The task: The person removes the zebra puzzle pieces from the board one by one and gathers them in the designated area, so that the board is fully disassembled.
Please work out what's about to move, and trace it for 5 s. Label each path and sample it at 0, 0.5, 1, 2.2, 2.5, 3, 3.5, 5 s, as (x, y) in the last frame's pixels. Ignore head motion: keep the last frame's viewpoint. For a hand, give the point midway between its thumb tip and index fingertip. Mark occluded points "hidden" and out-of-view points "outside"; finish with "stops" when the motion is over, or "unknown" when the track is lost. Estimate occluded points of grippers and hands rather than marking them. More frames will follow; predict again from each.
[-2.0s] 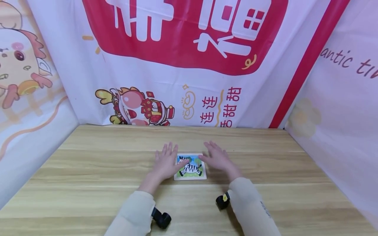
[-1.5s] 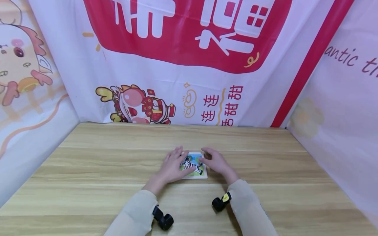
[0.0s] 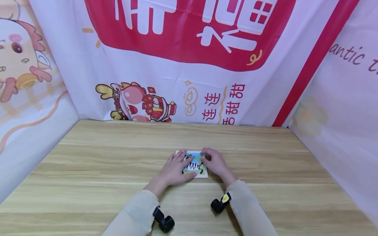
blue and green puzzle piece: (199, 157) (199, 157) (198, 157) (198, 155) (199, 155) (199, 155) (199, 155) (216, 148)
right hand: (197, 156) (197, 155) (197, 156) (197, 154) (197, 152) (197, 154) (198, 153) (215, 147)

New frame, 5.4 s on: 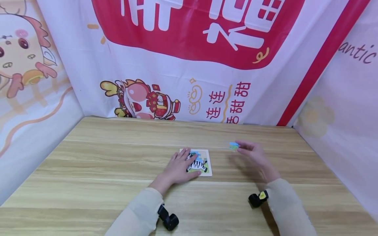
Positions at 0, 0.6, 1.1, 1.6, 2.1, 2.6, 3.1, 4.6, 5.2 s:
blue and green puzzle piece: (234, 146) (252, 148) (258, 152) (260, 154) (259, 156) stops
right hand: (233, 145) (251, 147) (257, 150) (260, 152) (259, 153) (259, 154) (257, 152) (198, 153) (195, 154)

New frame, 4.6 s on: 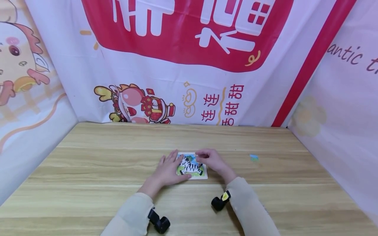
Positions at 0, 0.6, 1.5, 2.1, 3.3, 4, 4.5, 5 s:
blue puzzle piece with zebra mane: (191, 157) (191, 157) (191, 157) (191, 157) (190, 156) (192, 154) (202, 151) (216, 148)
right hand: (193, 156) (191, 157) (191, 157) (191, 157) (188, 156) (189, 154) (200, 150) (214, 147)

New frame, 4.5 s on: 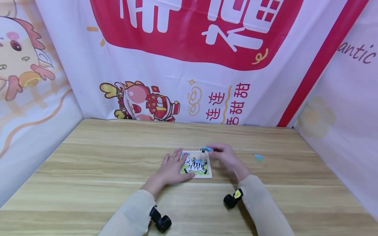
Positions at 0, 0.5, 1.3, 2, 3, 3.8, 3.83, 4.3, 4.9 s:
blue puzzle piece with zebra mane: (206, 149) (221, 147) (246, 147) (248, 152) (247, 155) stops
right hand: (205, 149) (219, 146) (244, 146) (246, 152) (245, 155) (245, 151) (245, 151) (245, 146) (220, 142)

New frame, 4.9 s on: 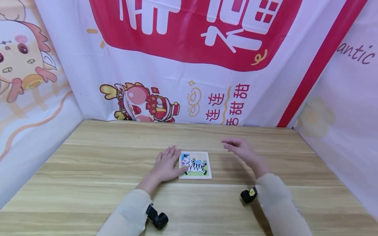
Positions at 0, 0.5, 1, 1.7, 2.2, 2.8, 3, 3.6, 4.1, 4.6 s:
right hand: (219, 143) (196, 149) (189, 154) (187, 156) (187, 158) (186, 157) (186, 156) (185, 155) (185, 154) (189, 150)

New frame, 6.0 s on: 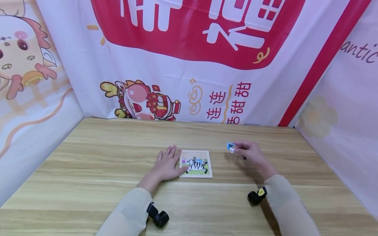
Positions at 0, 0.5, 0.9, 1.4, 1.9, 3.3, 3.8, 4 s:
blue puzzle piece with zebra head: (231, 147) (232, 153) (231, 154) (231, 155) (231, 155) hidden (231, 155) (231, 155)
right hand: (230, 146) (231, 152) (231, 154) (230, 153) (231, 152) (209, 156) (202, 162) (202, 163)

